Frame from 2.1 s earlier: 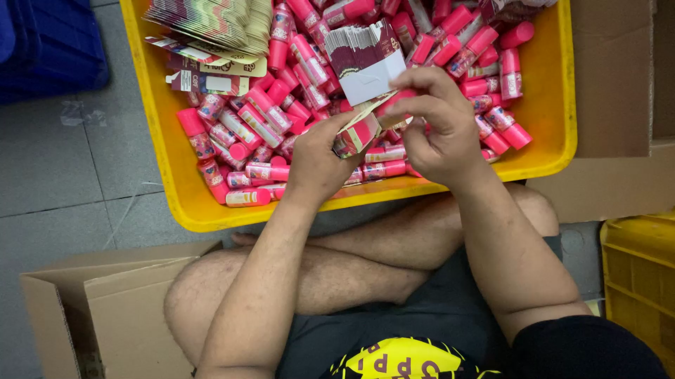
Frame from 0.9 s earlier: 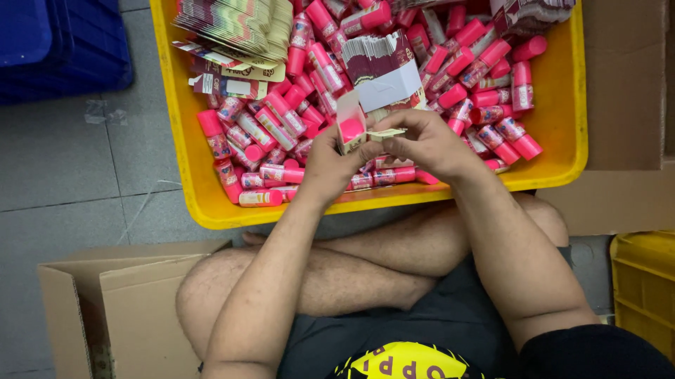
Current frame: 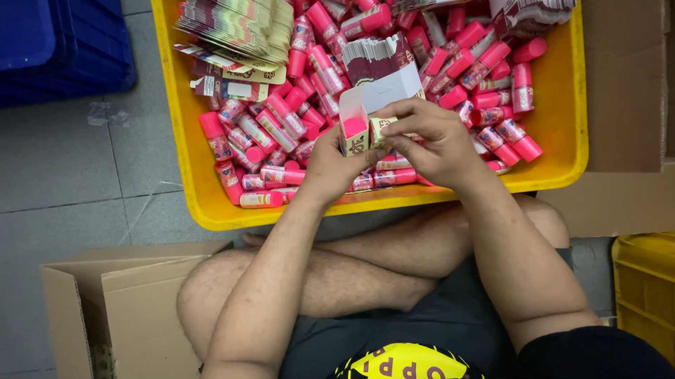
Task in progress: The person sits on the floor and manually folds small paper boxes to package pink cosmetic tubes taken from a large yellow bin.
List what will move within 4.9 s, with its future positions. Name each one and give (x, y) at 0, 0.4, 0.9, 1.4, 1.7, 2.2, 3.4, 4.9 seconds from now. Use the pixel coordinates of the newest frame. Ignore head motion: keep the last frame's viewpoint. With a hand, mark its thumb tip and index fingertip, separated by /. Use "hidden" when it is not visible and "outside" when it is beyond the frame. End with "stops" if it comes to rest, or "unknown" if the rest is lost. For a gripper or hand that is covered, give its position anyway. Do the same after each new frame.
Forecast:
small cream and maroon paper box: (383, 131) (376, 129) (418, 130) (399, 147) (403, 144) (406, 141) (402, 157) hidden
small cream and maroon paper box: (354, 131) (346, 127) (356, 131) (369, 154) (369, 152) (367, 150) (380, 176) hidden
left hand: (383, 156)/(368, 138) (382, 152)/(366, 137) (387, 150)/(373, 127) (369, 151)/(384, 139) (352, 131)/(375, 140) (360, 135)/(382, 140) (401, 166)/(393, 132) (397, 175)/(393, 147)
right hand: (383, 139)/(382, 134) (378, 143)/(375, 133) (432, 125)/(414, 111) (382, 148)/(389, 123) (378, 155)/(372, 138) (377, 147)/(376, 138) (431, 137)/(393, 133) unknown

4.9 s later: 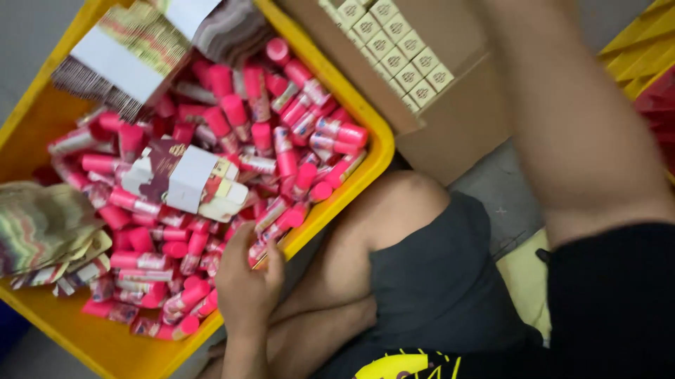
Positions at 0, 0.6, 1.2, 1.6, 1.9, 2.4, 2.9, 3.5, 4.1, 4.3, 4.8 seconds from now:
bundle of flat boxes with white paper band: (188, 179) (188, 179) (188, 179) (194, 172) (197, 162) (150, 168) outside (13, 190) stops
small cream and maroon paper box: hidden hidden hidden hidden hidden hidden hidden hidden (110, 285) (196, 253) (195, 251)
left hand: (269, 244)/(249, 224) (273, 245)/(257, 225) (282, 247)/(270, 227) (191, 226)/(170, 208) (198, 215)/(170, 196) (216, 220)/(190, 198) (230, 227)/(210, 205) (138, 265)/(146, 246) (133, 306)/(106, 267) (208, 295)/(170, 243) (222, 250)/(207, 237)

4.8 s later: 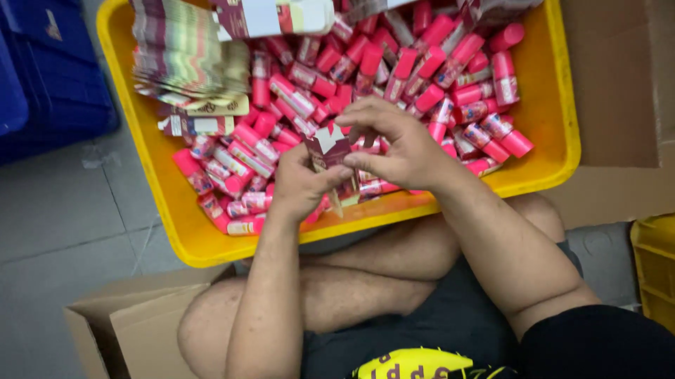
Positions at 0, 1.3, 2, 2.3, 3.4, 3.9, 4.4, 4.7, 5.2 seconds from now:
small cream and maroon paper box: (335, 163) (345, 130) (357, 139) (349, 133) (354, 141) (353, 95) (375, 92) (374, 95) (381, 87)
small cream and maroon paper box: (196, 125) (196, 125) (196, 125) (196, 125) (196, 125) (196, 125) (194, 116) (210, 131) (344, 140)
left hand: (346, 176)/(334, 159) (358, 163)/(335, 119) (360, 163)/(358, 153) (351, 157)/(348, 148) (355, 162)/(350, 146) (347, 152)/(307, 106) (203, 120)/(179, 110) (207, 137)/(187, 147) (367, 177)/(348, 137)
right hand: (344, 161)/(336, 117) (351, 161)/(346, 97) (367, 135)/(351, 110) (360, 146)/(358, 136) (372, 161)/(365, 118) (360, 121)/(360, 100) (376, 117)/(374, 103) (362, 128)/(362, 108) (338, 180)/(355, 162)

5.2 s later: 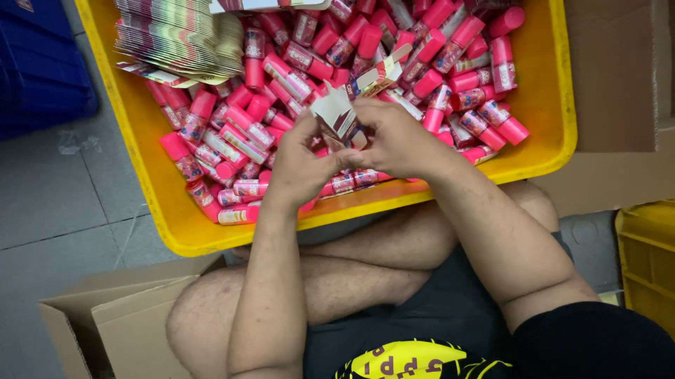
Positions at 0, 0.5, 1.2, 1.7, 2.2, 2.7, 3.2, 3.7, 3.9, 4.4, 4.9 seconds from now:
small cream and maroon paper box: (340, 121) (347, 115) (350, 116) (341, 114) (342, 109) (357, 125) (159, 110) (180, 200) stops
small cream and maroon paper box: hidden hidden hidden hidden hidden hidden hidden hidden hidden (315, 104) (347, 120)
left hand: (362, 159)/(344, 120) (358, 142)/(344, 102) (356, 137)/(344, 118) (356, 129)/(348, 125) (358, 124)/(358, 109) (371, 134)/(355, 110) (189, 122)/(144, 104) (196, 123)/(174, 102) (168, 135)/(138, 111) (315, 121)/(308, 76) (351, 116)/(342, 107)
right hand: (334, 163)/(350, 144) (356, 132)/(352, 94) (378, 114)/(364, 91) (355, 125)/(360, 116) (364, 128)/(366, 100) (382, 138)/(371, 94) (369, 114)/(368, 95) (275, 135)/(275, 108) (168, 75)/(170, 70) (350, 108)/(330, 85) (374, 131)/(364, 70)

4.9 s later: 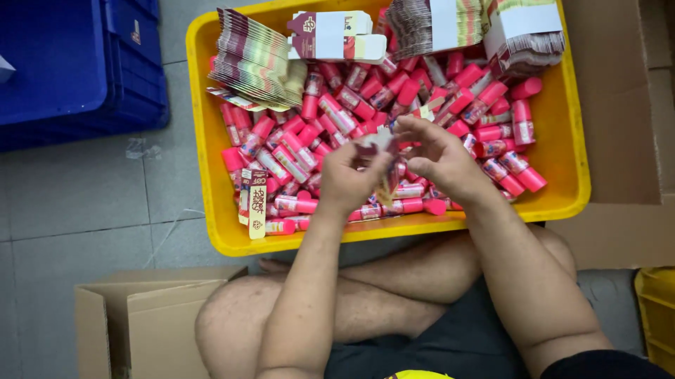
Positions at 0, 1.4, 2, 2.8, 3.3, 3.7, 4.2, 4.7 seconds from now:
small cream and maroon paper box: (380, 160) (394, 149) (397, 148) (391, 150) (388, 152) (388, 161) (395, 162) (389, 155)
left hand: (384, 157)/(376, 149) (391, 166)/(387, 131) (394, 164)/(393, 144) (396, 162)/(391, 141) (393, 168)/(384, 137) (392, 172)/(385, 138) (394, 175)/(397, 157) (387, 168)/(380, 142)
right hand: (403, 171)/(397, 122) (399, 161)/(400, 125) (403, 148)/(402, 129) (396, 155)/(403, 134) (394, 155)/(393, 143) (398, 156)/(394, 144) (402, 150)/(394, 130) (396, 161)/(395, 137)

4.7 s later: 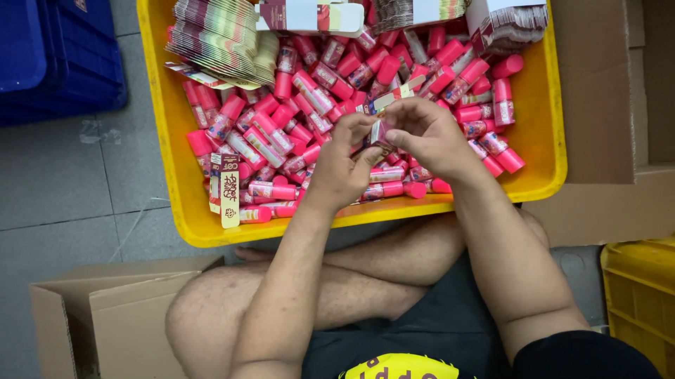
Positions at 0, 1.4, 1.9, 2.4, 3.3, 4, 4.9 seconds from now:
small cream and maroon paper box: (382, 134) (391, 132) (389, 102) (392, 104) stops
small cream and maroon paper box: hidden hidden hidden (211, 104) (373, 139) (377, 132) (381, 138)
left hand: (380, 148)/(373, 120) (384, 150)/(385, 117) (382, 142)/(374, 113) (195, 107)/(193, 101) (397, 172)/(379, 117) (392, 162)/(377, 126) (382, 156)/(384, 140)
right hand: (388, 140)/(387, 114) (402, 152)/(404, 111) (383, 143)/(390, 115) (412, 118)/(410, 117) (381, 143)/(368, 110) (379, 149)/(379, 104) (389, 138)/(387, 120)

